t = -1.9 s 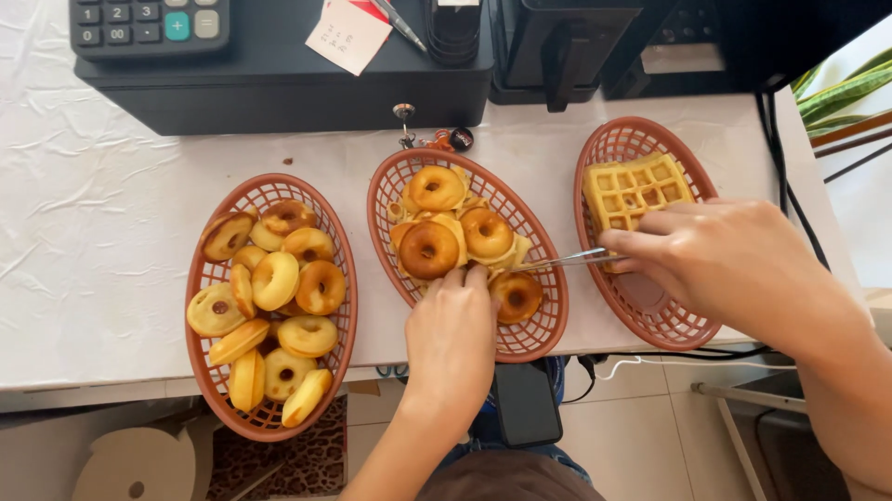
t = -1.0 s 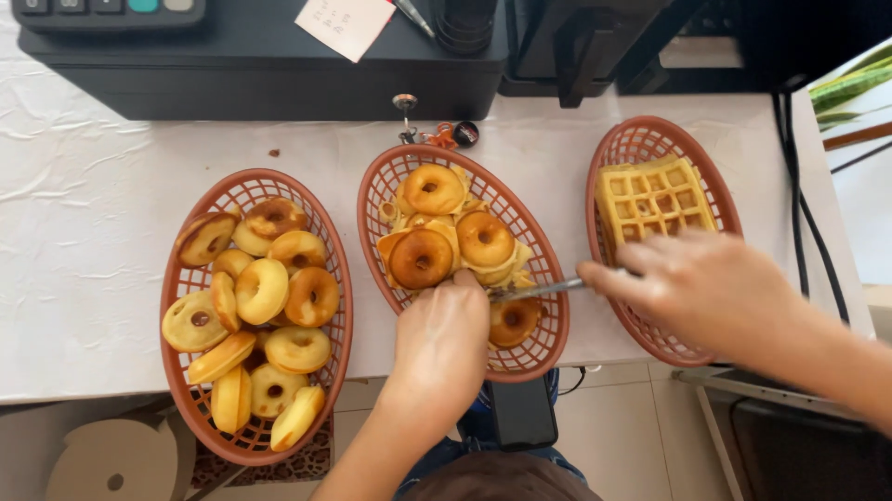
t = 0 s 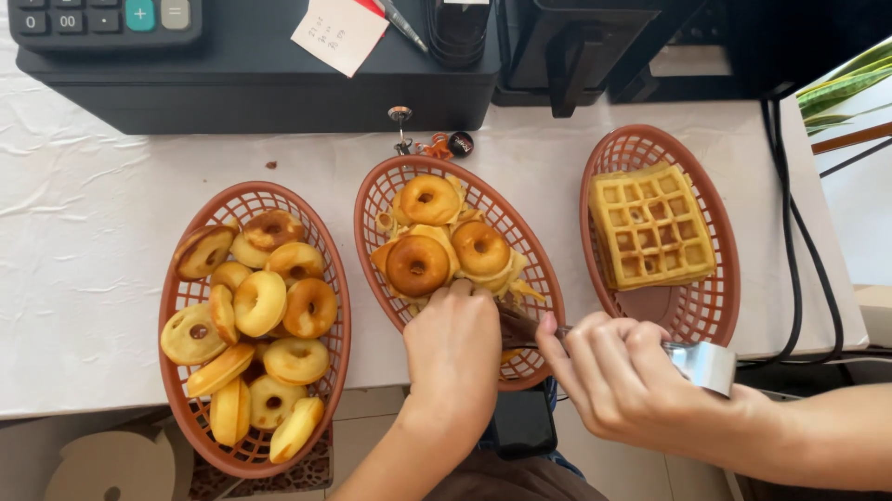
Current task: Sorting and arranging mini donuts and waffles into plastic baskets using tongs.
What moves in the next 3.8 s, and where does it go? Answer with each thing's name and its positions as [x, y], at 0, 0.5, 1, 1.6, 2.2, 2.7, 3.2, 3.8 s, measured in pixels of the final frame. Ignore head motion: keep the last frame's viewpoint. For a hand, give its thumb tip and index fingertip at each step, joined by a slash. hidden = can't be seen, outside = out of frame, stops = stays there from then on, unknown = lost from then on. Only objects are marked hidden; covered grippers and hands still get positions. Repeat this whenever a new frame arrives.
metal tongs: [599, 345] [610, 344] [587, 272] [582, 313] [593, 327] [596, 281] [565, 295] [574, 292]
left hand: [474, 316]/[477, 315] [463, 326]/[465, 318] [470, 311]/[469, 311] [462, 327]/[465, 324] [461, 323]/[461, 322] [463, 308]/[464, 304] [460, 308]/[458, 307] [457, 314]/[450, 309]
right hand: [592, 328]/[562, 298] [609, 325]/[574, 296] [619, 258]/[558, 257] [562, 307]/[547, 270] [582, 311]/[558, 276] [617, 274]/[553, 261] [551, 290]/[527, 262] [562, 276]/[528, 262]

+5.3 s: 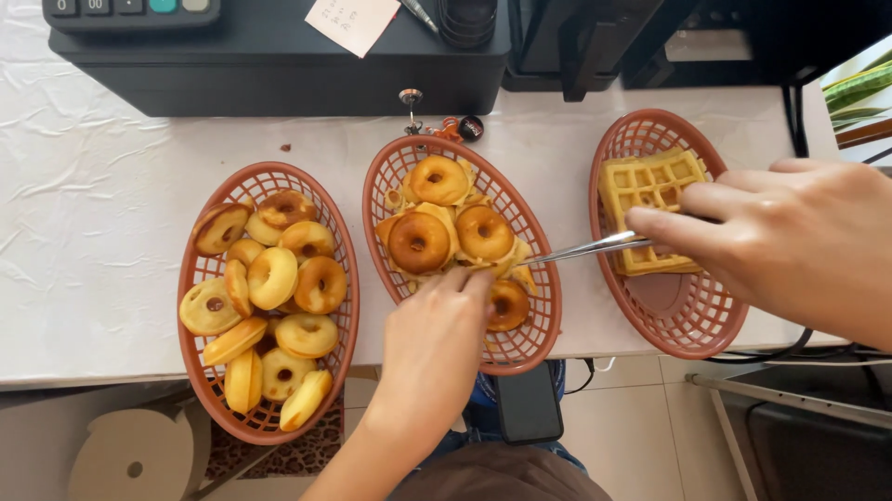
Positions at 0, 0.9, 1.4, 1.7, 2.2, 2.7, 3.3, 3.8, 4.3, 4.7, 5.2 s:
metal tongs: [627, 241] [597, 270] [595, 271] [591, 271] [588, 264] [584, 302] [598, 261] [603, 272] [571, 271] [571, 282] [568, 260]
browned mini donut: [505, 305] [490, 320] [491, 314] [490, 315] [488, 316] [490, 305] [491, 305] [475, 303] [475, 309] [476, 312] [474, 303]
left hand: [480, 311]/[480, 283] [485, 347]/[462, 299] [483, 344]/[465, 294] [484, 344]/[464, 296] [483, 346]/[465, 297] [480, 336]/[463, 305] [493, 338]/[471, 278] [485, 329]/[447, 288] [479, 336]/[462, 293] [481, 336]/[457, 291] [497, 326]/[452, 286]
right hand: [700, 244]/[651, 214] [617, 284]/[616, 276] [615, 285]/[619, 284] [622, 290]/[625, 288] [583, 301]/[601, 304] [570, 293]/[573, 260] [634, 279]/[623, 259] [618, 294]/[622, 286] [566, 282]/[608, 284] [550, 311]/[568, 320] [573, 275]/[576, 269]

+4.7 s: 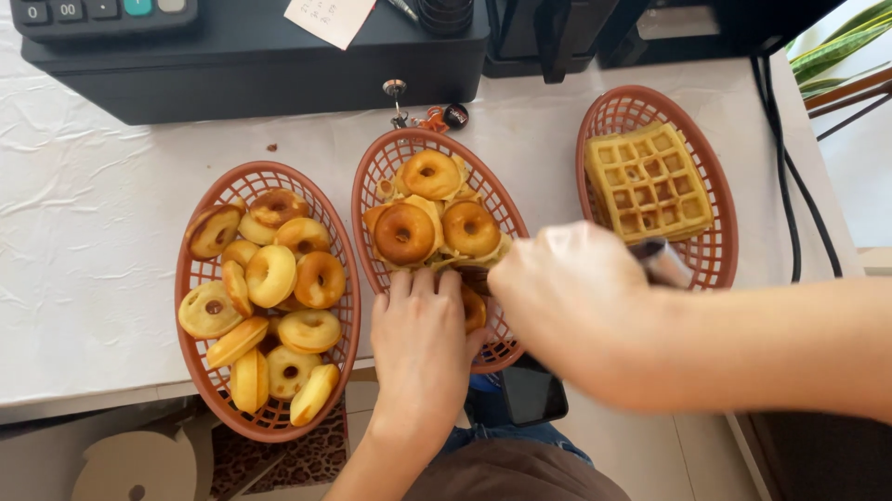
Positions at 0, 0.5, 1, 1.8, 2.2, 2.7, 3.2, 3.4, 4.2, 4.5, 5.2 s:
metal tongs: [557, 271] [554, 250] [553, 245] [549, 275] [554, 271] [564, 252] [550, 223] [529, 199] [580, 193] [583, 240] [565, 208]
browned mini donut: [468, 308] [466, 299] [469, 298] [465, 299] [464, 299] [465, 305] [456, 306] [376, 290] [293, 312] stops
left hand: [475, 332]/[449, 289] [490, 321]/[443, 284] [483, 317]/[450, 278] [473, 317]/[446, 293] [474, 317]/[445, 287] [476, 324]/[449, 283] [461, 318]/[450, 299] [379, 298]/[358, 259] [431, 269]/[398, 191] [435, 268]/[400, 213] [420, 276]/[400, 223]
right hand: [540, 300]/[558, 308] [560, 264]/[562, 259] [546, 262]/[574, 256] [534, 283]/[543, 286] [560, 283]/[559, 268] [581, 268]/[580, 257] [546, 242]/[583, 229] [542, 215]/[585, 206] [582, 206]/[609, 220] [587, 251]/[575, 229] [573, 237]/[559, 180]

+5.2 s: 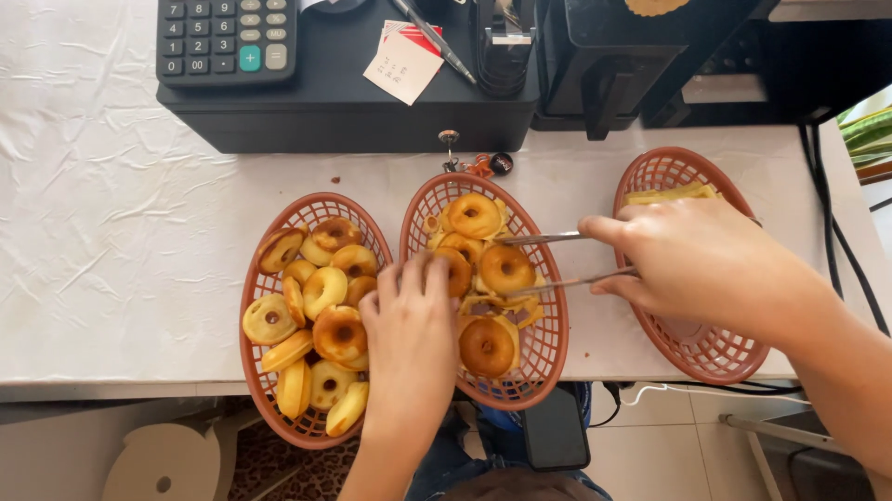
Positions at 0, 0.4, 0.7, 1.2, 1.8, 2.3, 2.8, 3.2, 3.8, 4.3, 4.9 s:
metal tongs: [599, 257] [602, 268] [619, 270] [586, 299] [619, 240] [570, 228] [613, 205] [621, 209] [580, 226] [558, 239] [609, 237]
red oval basket with donuts and batter scraps: [484, 291] [484, 291] [484, 291] [484, 291] [484, 291] [495, 296] [505, 294] [505, 294] [506, 289] [502, 292] [502, 270]
golden mini donut: [506, 267] [515, 279] [516, 284] [499, 295] [529, 338] stops
dark brown mini donut: [450, 271] [458, 268] [442, 257] [442, 260] [466, 273] [476, 278] [510, 320] [516, 292] stops
left hand: [455, 309]/[442, 259] [460, 296]/[446, 250] [461, 277]/[422, 222] [456, 283]/[424, 230] [469, 295]/[442, 243] [456, 296]/[450, 229] [512, 348]/[497, 307] [453, 265]/[451, 226] [445, 259]/[449, 204] [460, 356]/[419, 309] [451, 320]/[436, 265]
right hand: [605, 286]/[595, 230] [614, 296]/[602, 240] [637, 291]/[628, 241] [589, 312]/[595, 291] [629, 254]/[646, 238] [592, 240]/[619, 228] [645, 239]/[650, 181] [650, 242]/[647, 206] [595, 237]/[625, 222] [567, 258]/[562, 226] [616, 252]/[622, 249]

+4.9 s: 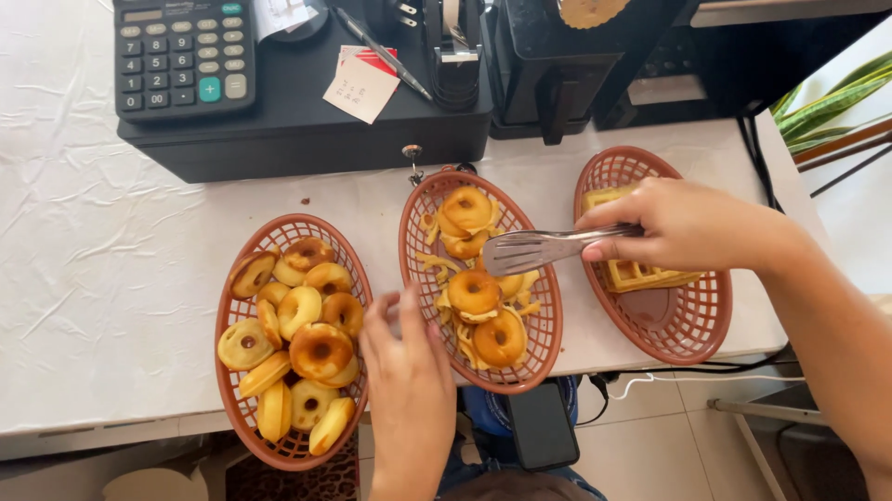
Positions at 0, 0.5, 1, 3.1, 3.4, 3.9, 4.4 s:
metal tongs: [578, 242] [599, 245] [501, 255] hidden hidden hidden hidden
dark brown mini donut: [472, 292] [461, 277] [456, 288] hidden hidden hidden hidden
left hand: [434, 335]/[415, 282] [456, 309]/[466, 259] [445, 351]/[397, 298] [835, 415]/[845, 396] [872, 432]/outside outside outside
right hand: [586, 255]/[593, 252] [613, 262]/[603, 241] [506, 287]/[490, 216] outside outside outside outside

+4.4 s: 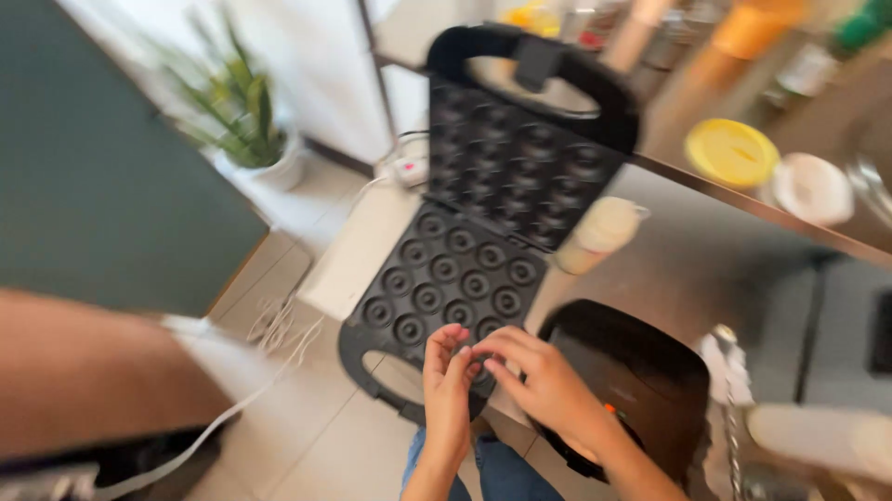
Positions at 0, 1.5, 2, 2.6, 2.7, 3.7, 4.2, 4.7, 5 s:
black donut maker with silver-striped lid: [523, 146] [633, 292] [618, 302] [623, 302] [620, 296] [594, 218] stops
left hand: [463, 355]/[459, 332] [501, 330]/[505, 330] [496, 330]/[499, 331] [503, 326]/[502, 324] [507, 327]/[502, 324] [523, 304]/[527, 269] [650, 387]/[680, 369] [724, 409]/[748, 384] [721, 409]/[744, 381]
right hand: [493, 368]/[478, 351] [554, 346]/[566, 337] [511, 363]/[539, 344] [527, 366]/[541, 359] [525, 362]/[540, 354] [567, 339]/[571, 329] unknown

